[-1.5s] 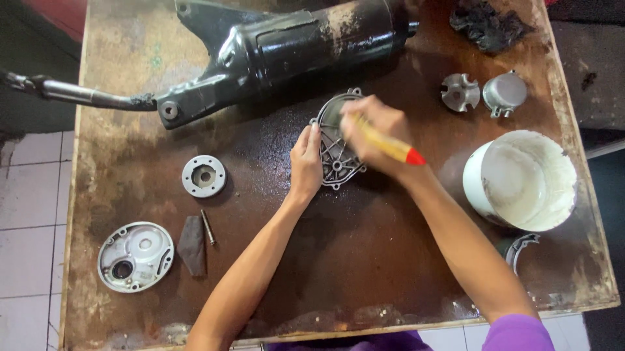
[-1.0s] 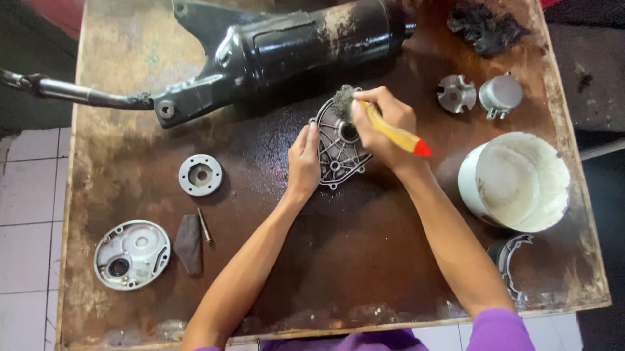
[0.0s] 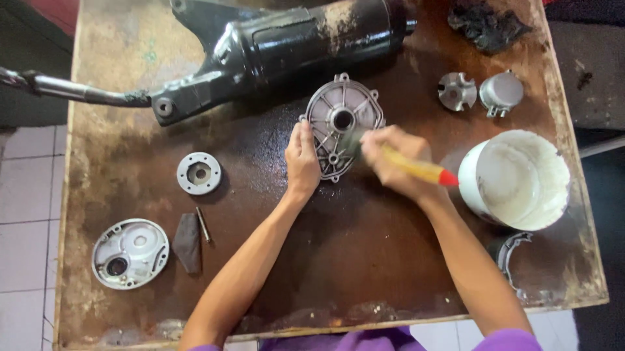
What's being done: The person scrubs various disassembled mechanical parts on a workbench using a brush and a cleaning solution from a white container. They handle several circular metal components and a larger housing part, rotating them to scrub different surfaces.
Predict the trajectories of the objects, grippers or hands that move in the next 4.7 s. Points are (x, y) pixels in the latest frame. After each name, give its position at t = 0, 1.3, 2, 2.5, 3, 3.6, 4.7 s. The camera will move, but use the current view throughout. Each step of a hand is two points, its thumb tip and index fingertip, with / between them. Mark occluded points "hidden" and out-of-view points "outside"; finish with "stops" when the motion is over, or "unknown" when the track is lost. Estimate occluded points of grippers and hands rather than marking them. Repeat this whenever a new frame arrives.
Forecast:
yellow brush with red tip: (400, 162) (390, 167) (395, 163) (388, 178) (375, 190) (387, 146) (385, 146)
right hand: (367, 145)/(364, 144) (358, 145)/(361, 149) (362, 147)/(361, 146) (356, 159)/(353, 160) (341, 177)/(339, 171) (357, 122)/(356, 119) (347, 133)/(346, 127)

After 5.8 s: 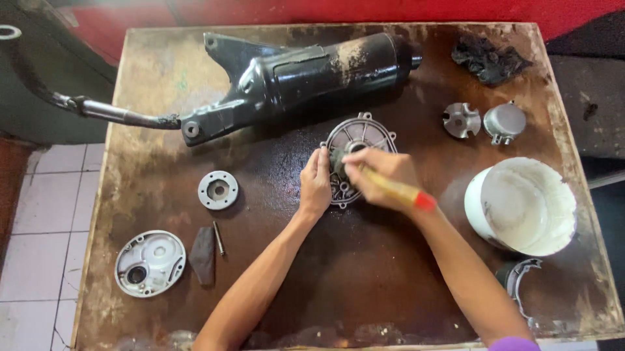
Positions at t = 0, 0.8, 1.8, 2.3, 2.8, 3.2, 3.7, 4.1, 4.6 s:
yellow brush with red tip: (381, 181) (376, 177) (387, 167) (386, 188) (393, 196) (410, 174) (409, 175) (391, 191) (384, 199)
ribbed metal gear housing cover: (355, 159) (353, 158) (356, 155) (352, 158) (343, 151) (345, 145) (340, 143) (335, 144) (327, 139)
left hand: (323, 149)/(334, 161) (320, 149)/(333, 160) (323, 147)/(335, 157) (323, 148)/(334, 159) (310, 147)/(323, 157) (314, 146)/(325, 159) (308, 144)/(322, 153) (302, 141)/(317, 150) (294, 140)/(309, 151)
right hand: (349, 167)/(348, 159) (346, 160)/(348, 152) (354, 154)/(351, 147) (362, 165)/(360, 165) (364, 180)/(361, 178) (391, 152)/(387, 149) (391, 155)/(386, 156) (363, 180)/(362, 182) (356, 186)/(356, 185)

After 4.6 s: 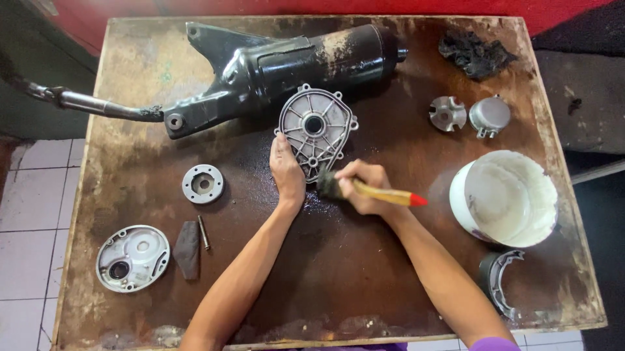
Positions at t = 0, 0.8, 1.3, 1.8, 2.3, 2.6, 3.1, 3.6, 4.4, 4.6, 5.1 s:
yellow brush with red tip: (371, 192) (365, 194) (379, 181) (391, 161) (385, 170) (385, 167) (373, 185) (358, 186) (363, 177) (375, 159) (381, 169)
ribbed metal gear housing cover: (313, 134) (321, 137) (324, 135) (328, 136) (328, 137) (326, 135) (327, 139) (337, 148) (339, 150) (342, 147) (334, 142)
left hand: (280, 134)/(296, 146) (288, 136)/(302, 144) (292, 136)/(304, 149) (297, 139)/(307, 151) (295, 139)/(307, 149) (292, 138)/(304, 150) (294, 138)/(307, 147) (304, 139)/(315, 147) (309, 141)/(320, 147) (309, 141)/(321, 148) (302, 140)/(316, 149)
right hand: (343, 180)/(343, 179) (335, 179)/(335, 177) (360, 155)/(361, 161) (375, 136)/(372, 136) (364, 148)/(365, 151) (363, 143)/(364, 146) (344, 166)/(349, 170) (330, 168)/(338, 163) (336, 153)/(339, 156) (356, 130)/(362, 130) (362, 144)/(364, 146)

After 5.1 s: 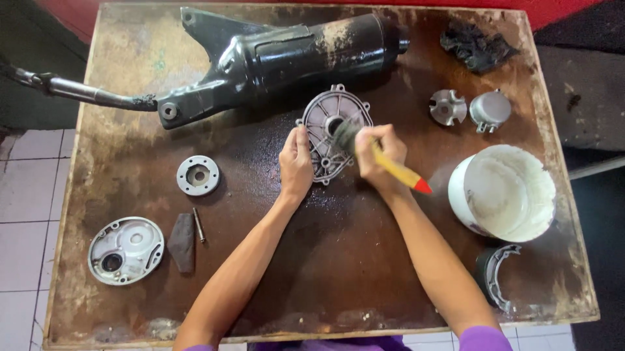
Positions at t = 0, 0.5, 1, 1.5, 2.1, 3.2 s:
yellow brush with red tip: (382, 161) (387, 161) (377, 169) (376, 181) (375, 177) (379, 175)
right hand: (362, 135)/(365, 138) (359, 141)/(359, 152) (347, 163)/(348, 168) (346, 170)/(350, 171) (346, 165)/(347, 165) (347, 158)/(345, 161)

